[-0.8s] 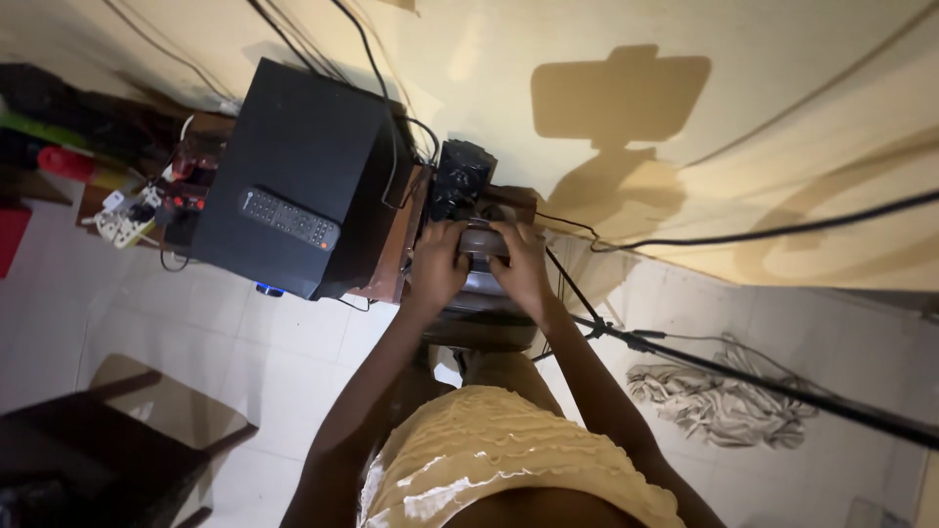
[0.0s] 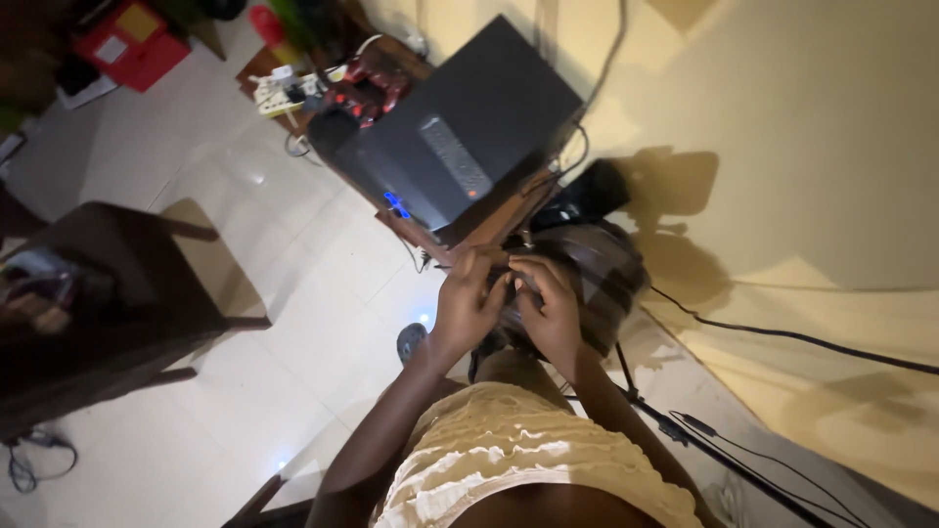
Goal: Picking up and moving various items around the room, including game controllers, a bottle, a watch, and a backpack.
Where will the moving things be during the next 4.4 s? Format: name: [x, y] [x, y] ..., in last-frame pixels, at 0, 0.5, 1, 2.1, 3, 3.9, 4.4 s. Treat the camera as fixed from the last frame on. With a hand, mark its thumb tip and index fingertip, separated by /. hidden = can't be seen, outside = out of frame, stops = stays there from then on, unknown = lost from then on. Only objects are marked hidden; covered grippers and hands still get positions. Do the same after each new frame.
green bottle with pale cap: hidden outside outside outside outside outside [305, 37]
left hand: [506, 280]/[503, 257] [356, 241]/[351, 219] [169, 179]/[157, 158] outside outside outside outside
right hand: [519, 281]/[515, 264] [377, 250]/[368, 228] [207, 183]/[187, 161] outside outside outside outside

